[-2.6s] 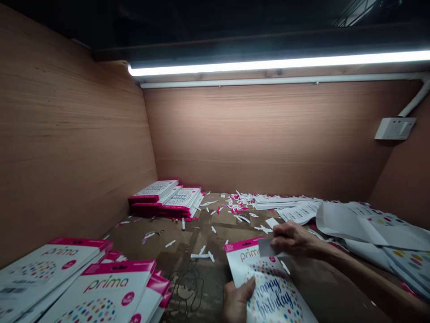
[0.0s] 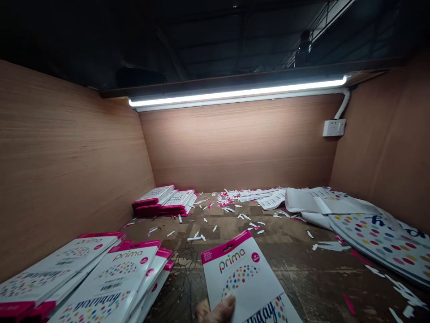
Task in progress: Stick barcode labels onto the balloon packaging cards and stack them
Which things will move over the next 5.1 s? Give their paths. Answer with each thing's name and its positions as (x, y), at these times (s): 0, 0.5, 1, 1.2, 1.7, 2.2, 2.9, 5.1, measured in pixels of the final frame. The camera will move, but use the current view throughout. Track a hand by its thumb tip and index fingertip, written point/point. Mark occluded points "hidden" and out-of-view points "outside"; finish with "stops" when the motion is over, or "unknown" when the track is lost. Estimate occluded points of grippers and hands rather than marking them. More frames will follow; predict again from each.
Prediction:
bundle of pink and white balloon cards: hidden (249, 293) (278, 280) (281, 291) (274, 313) (269, 312) (268, 317) (261, 272)
translucent wrapping strip: hidden (194, 302) (272, 270) (237, 285) (257, 292) (258, 289) (262, 300) hidden

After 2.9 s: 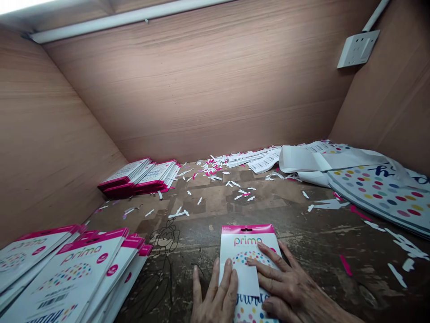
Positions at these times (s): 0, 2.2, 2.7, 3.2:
bundle of pink and white balloon cards: (254, 285) (248, 241) (248, 241) (254, 277)
translucent wrapping strip: (247, 280) hidden hidden (257, 278)
white barcode label: hidden outside outside (354, 279)
right hand: (267, 310)/(244, 273) outside outside (377, 284)/(380, 297)

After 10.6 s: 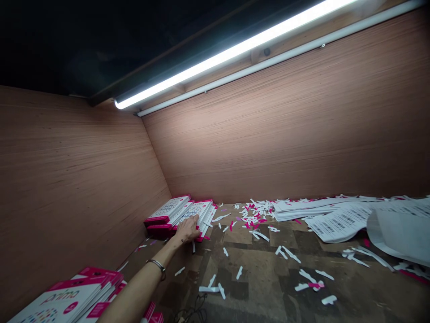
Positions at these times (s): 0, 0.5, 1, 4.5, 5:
bundle of pink and white balloon cards: (196, 214) (195, 213) (239, 217) outside outside
left hand: (201, 229)/(199, 221) (197, 226)/(194, 219) (231, 247)/(234, 228) unknown

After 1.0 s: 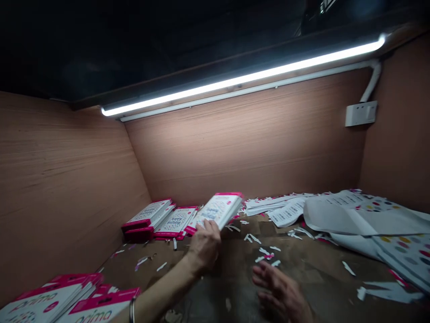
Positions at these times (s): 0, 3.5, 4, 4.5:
bundle of pink and white balloon cards: (216, 214) (265, 291) (264, 293) (264, 303)
right hand: (269, 279)/(256, 266) (310, 306)/(310, 263) (312, 305)/(310, 267) (283, 309)/(275, 280)

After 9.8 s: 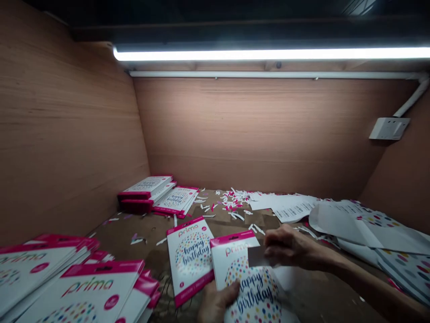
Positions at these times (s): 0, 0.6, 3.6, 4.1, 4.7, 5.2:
bundle of pink and white balloon cards: (247, 287) (253, 306) outside outside outside outside
translucent wrapping strip: (263, 257) (248, 290) outside outside outside outside
left hand: (238, 281)/(235, 268) (243, 291)/(241, 270) outside outside outside outside
right hand: (266, 253)/(274, 259) (253, 287)/(256, 288) outside outside outside outside

